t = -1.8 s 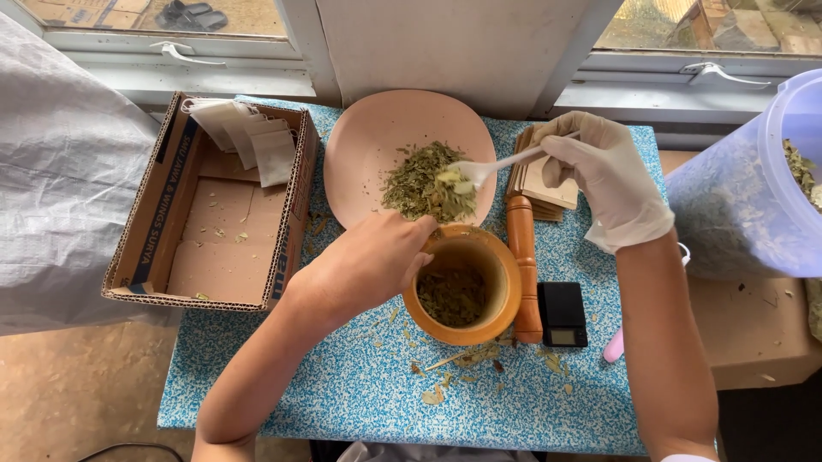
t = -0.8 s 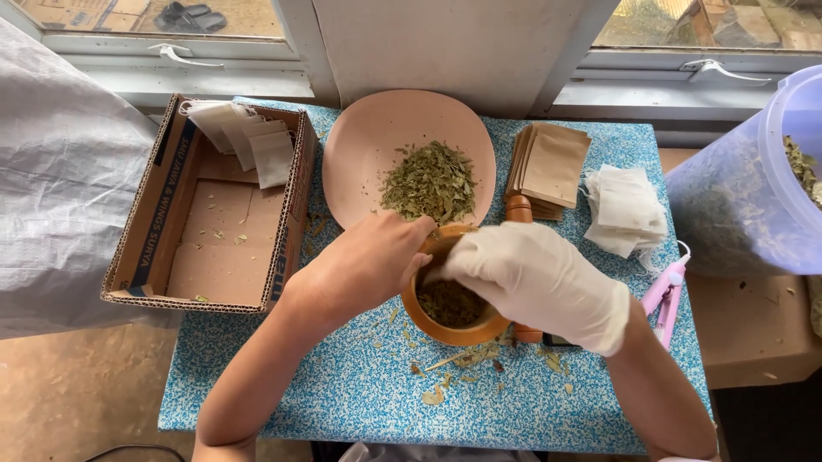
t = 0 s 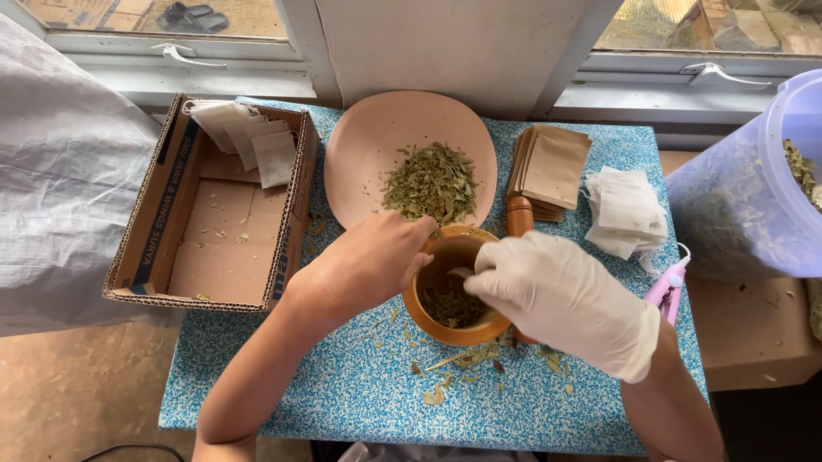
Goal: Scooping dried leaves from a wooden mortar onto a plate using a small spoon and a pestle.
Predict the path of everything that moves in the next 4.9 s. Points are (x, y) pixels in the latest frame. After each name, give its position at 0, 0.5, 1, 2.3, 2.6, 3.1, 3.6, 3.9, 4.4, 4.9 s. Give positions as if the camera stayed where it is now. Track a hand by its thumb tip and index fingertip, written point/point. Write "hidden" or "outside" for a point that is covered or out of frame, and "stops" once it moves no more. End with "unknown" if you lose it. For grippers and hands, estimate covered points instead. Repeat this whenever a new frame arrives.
white plastic spoon: (462, 273) (462, 282) (470, 253) (472, 271) (472, 260) (499, 175) (484, 153) (511, 216) (440, 285) (448, 301)
right hand: (483, 282)/(480, 287) (464, 261)/(453, 268) (481, 217)/(483, 220) (489, 236)/(478, 241) (490, 219)/(484, 221) (545, 137)/(535, 146) (503, 154)/(495, 144) (585, 201)/(566, 190) (461, 304)/(449, 301) (471, 324)/(463, 322)

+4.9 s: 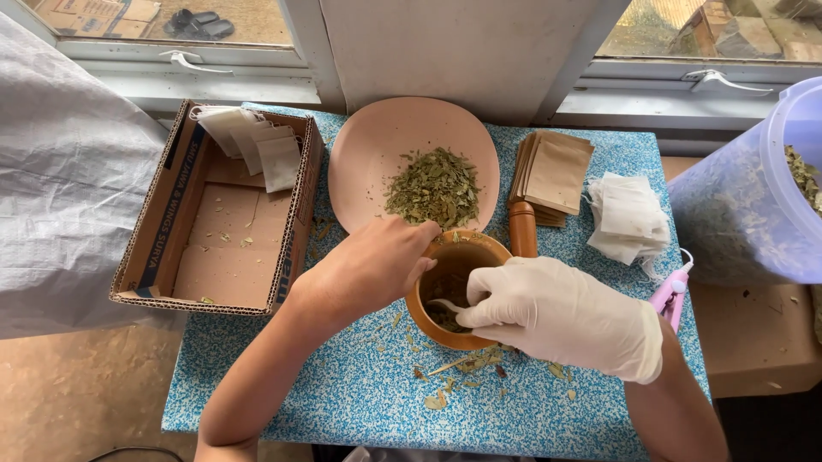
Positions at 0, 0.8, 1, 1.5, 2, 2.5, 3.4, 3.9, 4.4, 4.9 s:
white plastic spoon: (451, 305) (470, 277) (465, 278) (450, 281) (466, 256) (509, 191) (454, 263) (465, 277) (461, 288) (470, 270)
right hand: (475, 328)/(466, 327) (499, 294)/(482, 296) (482, 304)/(488, 312) (462, 260)/(450, 270) (478, 219)/(472, 233) (549, 150)/(529, 167) (478, 280)/(466, 277) (480, 288)/(485, 295) (468, 269)/(454, 282) (481, 232)/(476, 245)

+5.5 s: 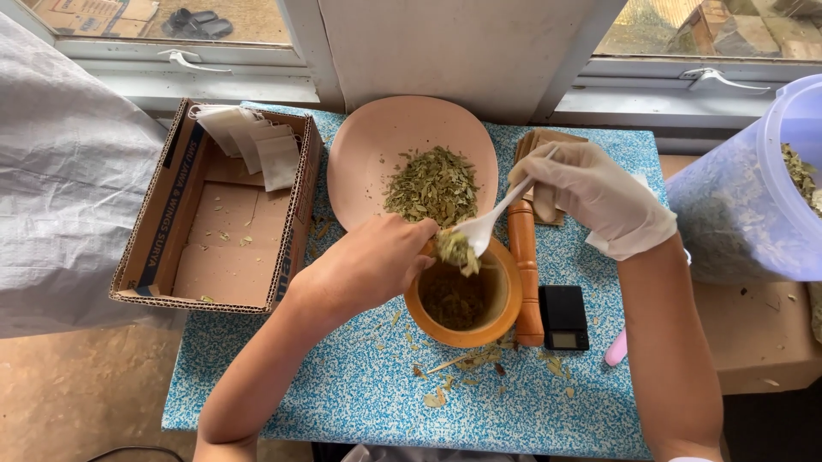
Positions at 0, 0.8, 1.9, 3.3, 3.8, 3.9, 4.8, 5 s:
white plastic spoon: (497, 209) (503, 215) (460, 294) (453, 280) (460, 252) (462, 247) (480, 154) (505, 181)
right hand: (526, 163)/(512, 181) (544, 205)/(534, 207) (481, 299)/(469, 299) (452, 251)/(443, 265) (473, 203)/(469, 221) (474, 194)/(470, 213) (495, 162)/(483, 146) (551, 157)/(533, 160)

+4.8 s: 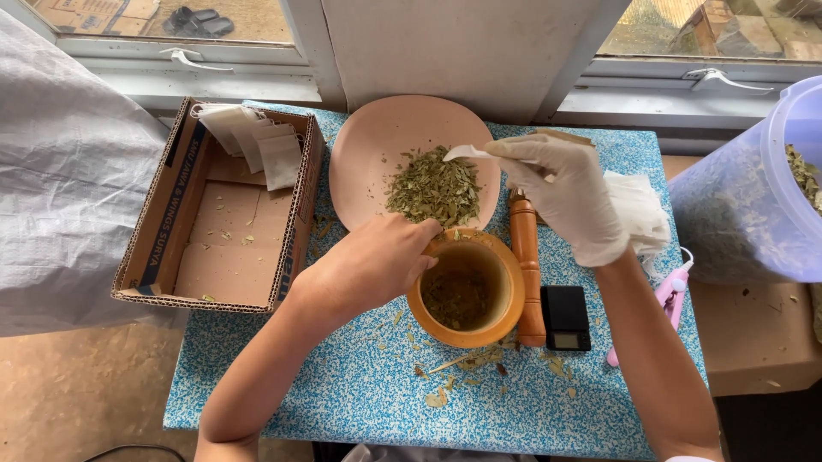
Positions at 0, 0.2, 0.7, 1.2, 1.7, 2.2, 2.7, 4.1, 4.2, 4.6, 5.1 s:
white plastic spoon: (483, 154) (509, 181) (441, 286) (446, 281) (451, 275) (465, 248) (496, 161) (448, 285) (443, 266) (439, 295) (447, 283)
right hand: (499, 162)/(486, 145) (555, 157)/(537, 160) (466, 300)/(456, 310) (478, 294)/(495, 309) (450, 252)/(446, 265) (483, 200)/(480, 212) (541, 132)/(525, 138) (463, 302)/(453, 303) (473, 282)/(449, 288) (463, 308)/(449, 311) (466, 325)/(472, 327)

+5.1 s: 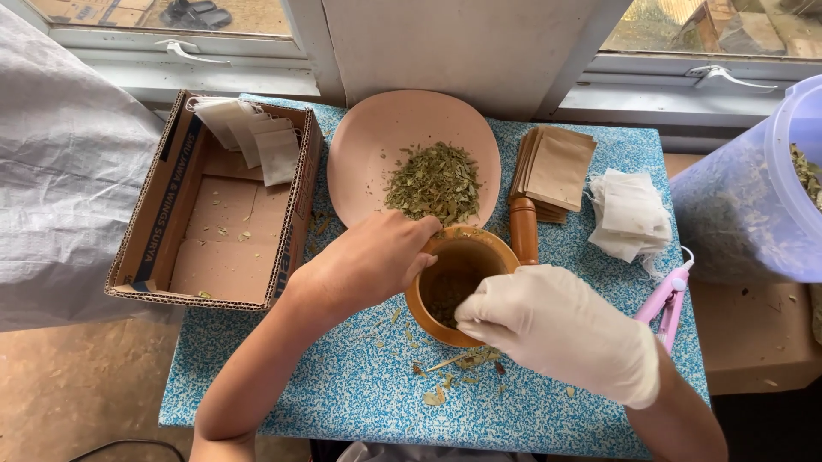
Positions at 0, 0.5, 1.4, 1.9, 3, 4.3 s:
white plastic spoon: (446, 282) (454, 270) (502, 142) (497, 215) (468, 259) hidden
wooden mortar: (462, 286) (464, 285) (464, 286) (464, 287) (463, 281) (461, 269)
left hand: (435, 262)/(423, 249) (429, 259)/(424, 245) (428, 259)/(425, 246) (435, 262)/(421, 256) (430, 247)/(425, 242) (414, 235)/(419, 226)
right hand: (466, 324)/(471, 326) (461, 228)/(453, 242) (541, 131)/(530, 126) (547, 188)/(535, 193) (481, 218)/(472, 229) (453, 307)/(444, 305)

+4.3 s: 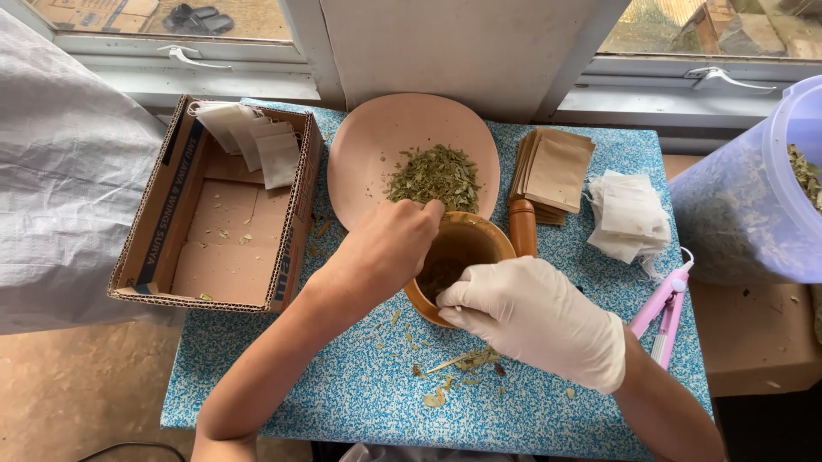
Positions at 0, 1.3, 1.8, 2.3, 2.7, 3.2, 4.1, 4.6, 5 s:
white plastic spoon: hidden (490, 152) (482, 228) (465, 247) (453, 258) (475, 224) (491, 246) (471, 258) (456, 266)
left hand: (414, 237)/(418, 229) (430, 237)/(424, 229) (432, 236)/(426, 227) (434, 235)/(423, 235) (431, 237)/(427, 226) stops
right hand: (452, 309)/(443, 307) (516, 150)/(497, 138) (505, 197)/(484, 208) (416, 304)/(432, 308) (460, 214)/(449, 226) (501, 158)/(491, 176) (492, 229)/(487, 231) (424, 278)/(431, 275) (461, 223)/(454, 242)

